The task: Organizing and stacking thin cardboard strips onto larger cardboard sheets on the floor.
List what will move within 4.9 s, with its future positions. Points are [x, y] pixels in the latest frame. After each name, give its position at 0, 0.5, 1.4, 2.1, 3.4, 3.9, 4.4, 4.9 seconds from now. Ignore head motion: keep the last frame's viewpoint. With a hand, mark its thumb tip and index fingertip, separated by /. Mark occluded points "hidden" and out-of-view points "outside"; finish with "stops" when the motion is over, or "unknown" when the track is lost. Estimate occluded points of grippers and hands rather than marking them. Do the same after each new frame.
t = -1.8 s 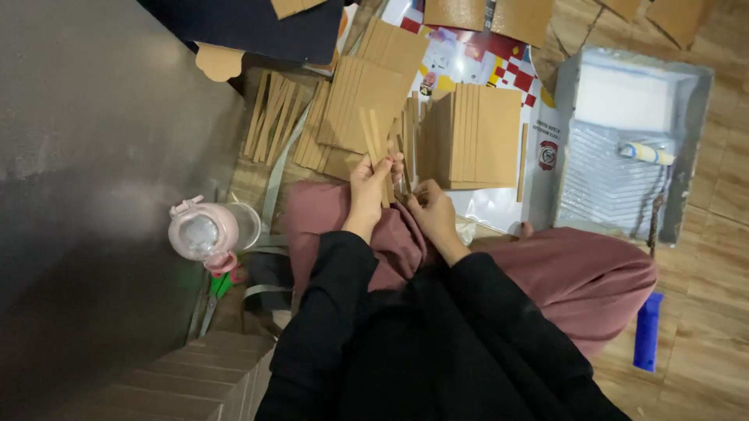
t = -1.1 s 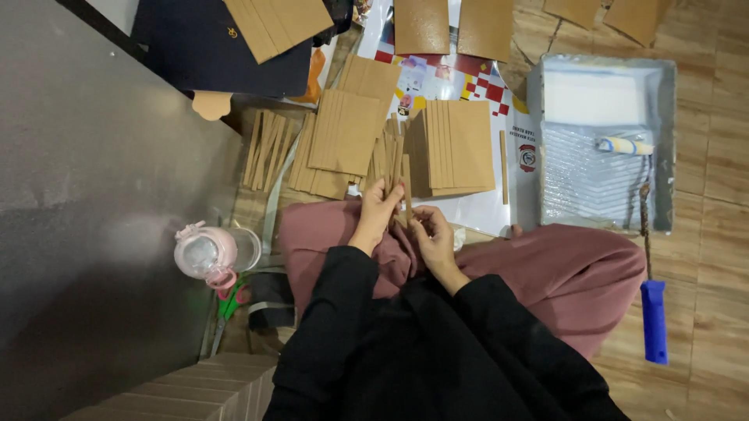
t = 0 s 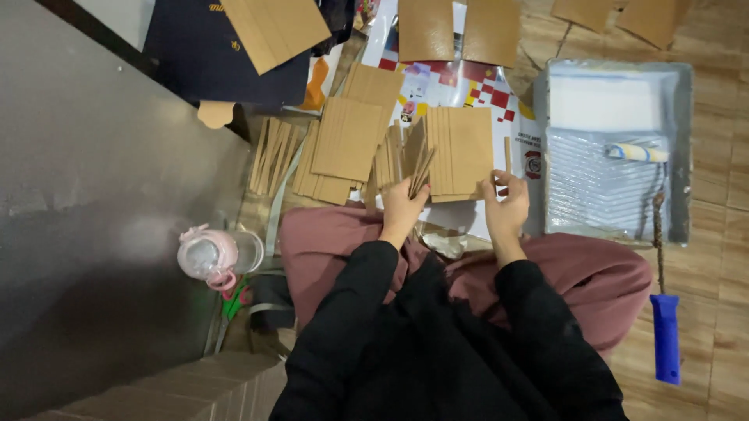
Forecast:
bunch of thin cardboard strips: [419, 173] [415, 165] [318, 185] [327, 180] [395, 149] [398, 158] [399, 157] [400, 151]
cardboard sheet with strips on it: [460, 152] [462, 149] [386, 106] [359, 105] stops
thin cardboard strip: hidden hidden hidden [397, 152] [428, 158] hidden hidden hidden
left hand: [430, 186]/[424, 194] [426, 186]/[426, 179] [311, 175]/[325, 159] [341, 172]/[346, 181] [420, 163]/[417, 156] [404, 160]/[414, 153] [410, 167]/[421, 159] [418, 168]/[420, 158]
right hand: [484, 183]/[496, 174] [493, 180]/[498, 174] [410, 146]/[414, 141] [387, 136]/[395, 135] [434, 168]/[438, 164] [435, 169]/[434, 171] [451, 176]/[453, 175] [441, 171]/[445, 167]

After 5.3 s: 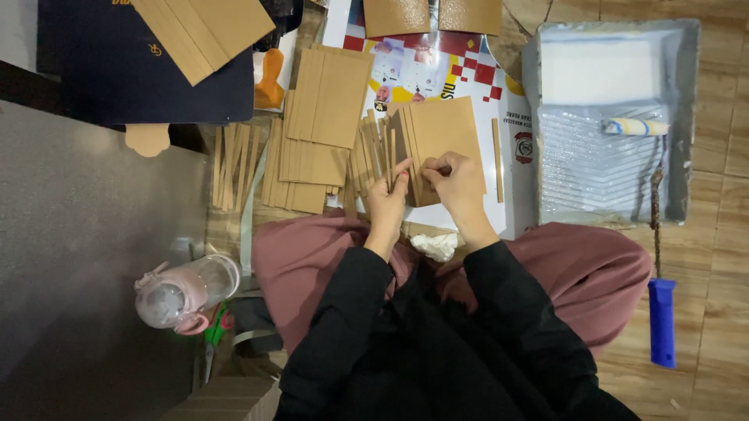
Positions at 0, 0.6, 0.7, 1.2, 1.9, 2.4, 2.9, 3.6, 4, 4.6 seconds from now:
bunch of thin cardboard strips: [382, 152] [388, 170] [391, 174] [364, 205] [375, 204] [375, 201] hidden hidden hidden hidden
thin cardboard strip: hidden hidden hidden [434, 157] [424, 156] [418, 160] [418, 160] hidden hidden hidden
thin cardboard strip: hidden hidden hidden hidden hidden hidden [393, 227] [452, 151] [439, 149] [424, 154]
left hand: [402, 175]/[408, 161] [393, 180]/[398, 172] [407, 185]/[414, 175] [357, 195]/[372, 189] [373, 197]/[381, 185] [376, 194]/[374, 186] [389, 212]/[392, 210] [364, 195]/[365, 191] [360, 192]/[355, 193] [309, 206]/[313, 209]
right hand: [426, 174]/[429, 169] [409, 207]/[413, 198] [412, 209]/[416, 201] [441, 172]/[446, 164] [433, 172]/[436, 164] [436, 178]/[439, 174] [401, 232]/[395, 237] [455, 172]/[460, 164] [444, 168]/[448, 161] [434, 170]/[438, 162]

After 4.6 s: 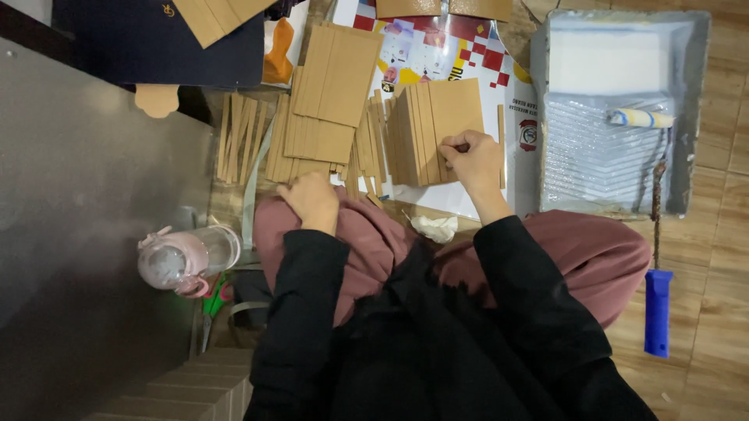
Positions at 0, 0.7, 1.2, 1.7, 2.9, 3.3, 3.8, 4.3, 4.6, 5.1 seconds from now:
thin cardboard strip: hidden hidden [373, 165] [421, 205] [451, 128] [448, 130] [444, 130] stops
left hand: [315, 182]/[319, 186] [342, 177]/[337, 183] [387, 209]/[383, 211] [424, 252]/[427, 258] [320, 165]/[323, 159] [322, 166]/[326, 160] [330, 167]/[333, 163] [338, 168]/[343, 165] [416, 179]/[408, 137] [423, 179]/[413, 141]
right hand: [444, 150]/[448, 143] [448, 145]/[452, 144] [454, 142]/[454, 142] [430, 213]/[412, 220] [458, 153]/[463, 144] [454, 156]/[460, 149] [456, 156]/[462, 150] [454, 158]/[460, 151] [461, 150]/[461, 143] [456, 150]/[453, 138]

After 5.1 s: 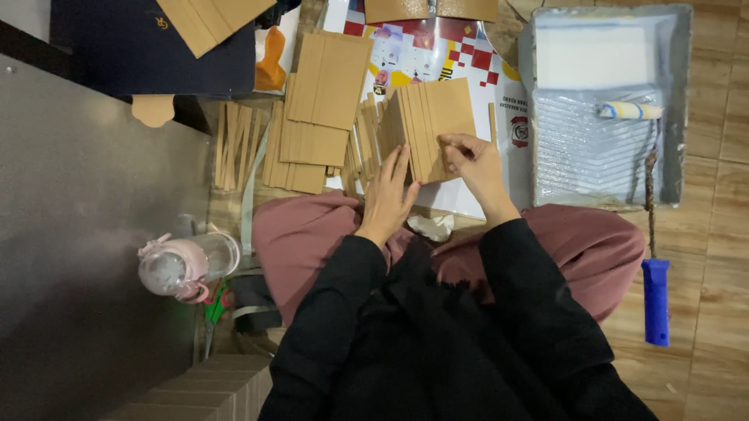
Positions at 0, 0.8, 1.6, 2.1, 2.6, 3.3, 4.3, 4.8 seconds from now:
thin cardboard strip: [493, 133] [493, 133] [493, 133] [493, 133] [493, 133] [493, 133] [488, 150] [418, 215]
thin cardboard strip: hidden [363, 147] [448, 161] [418, 193] [427, 179] [442, 137] [431, 138] [431, 138]
left hand: [417, 179]/[406, 142] [318, 165]/[321, 154] [326, 166]/[329, 156] [425, 171]/[427, 174] [435, 173]/[429, 184] [399, 176]/[387, 152] [390, 184]/[388, 160] [417, 219]/[423, 211]
right hand: [449, 150]/[445, 138] [374, 189]/[380, 181] [457, 170]/[459, 153] [429, 211]/[421, 207] [425, 191]/[431, 188] [451, 154]/[454, 146] [502, 176]/[505, 184] [427, 195]/[433, 195]

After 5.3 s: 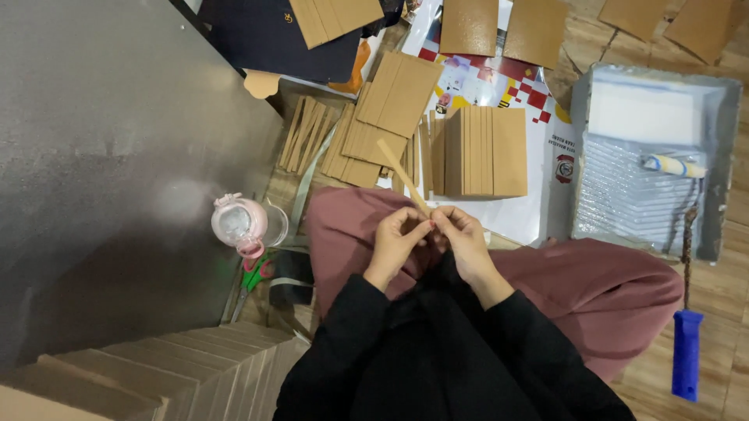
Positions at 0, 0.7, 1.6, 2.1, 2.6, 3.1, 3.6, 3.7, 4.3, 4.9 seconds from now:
thin cardboard strip: hidden hidden [411, 164] [420, 158] [489, 166] [493, 155] [489, 155] [492, 155] [492, 155] hidden
small bunch of cardboard strips: hidden hidden hidden hidden hidden hidden hidden hidden [409, 156] [460, 154]
left hand: [430, 224]/[427, 222] [287, 166]/[264, 149] [424, 200]/[411, 198] [423, 201]/[420, 200] [457, 216]/[457, 206] [458, 205]/[449, 170] [451, 204]/[449, 174] [446, 204]/[445, 172] [429, 174]/[421, 174] [467, 172]/[460, 165]
right hand: [436, 213]/[433, 219] [483, 209]/[477, 206] [456, 215]/[452, 214] [461, 212]/[456, 207] [485, 186]/[483, 189] [495, 173]/[500, 167] [494, 173]/[499, 170] [495, 171]/[502, 169] [513, 172]/[511, 172] [480, 169]/[481, 166]

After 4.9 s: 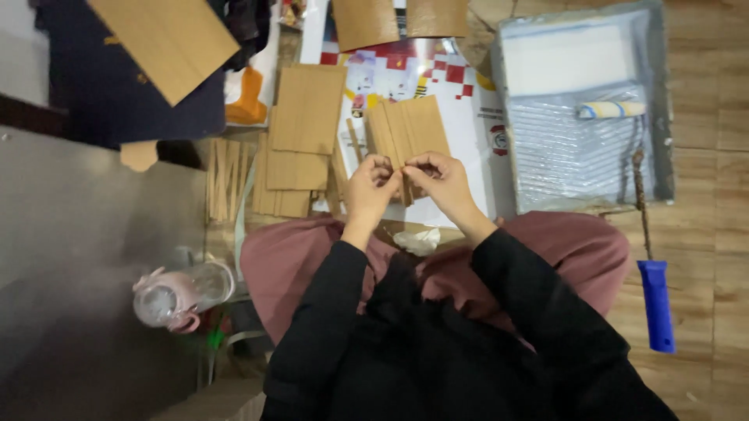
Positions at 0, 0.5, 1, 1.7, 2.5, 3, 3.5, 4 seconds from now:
small bunch of cardboard strips: [384, 158] [400, 152] [376, 135] [374, 146] [368, 166] [378, 161] [383, 146] [378, 146]
thin cardboard strip: hidden [434, 138] [439, 111] [448, 107] [427, 141] [423, 140] hidden hidden
left hand: [398, 173]/[390, 167] [405, 164]/[399, 155] [372, 144]/[390, 139] [369, 155]/[390, 152] [374, 168]/[375, 154] [388, 169]/[384, 162] [393, 156]/[395, 154] [375, 166]/[375, 157]
right hand: [406, 170]/[409, 165] [433, 156]/[435, 158] [446, 121]/[447, 104] [457, 123]/[443, 113] [435, 150]/[434, 143] [427, 137]/[428, 138] [454, 118]/[447, 119] [466, 120]/[449, 114]

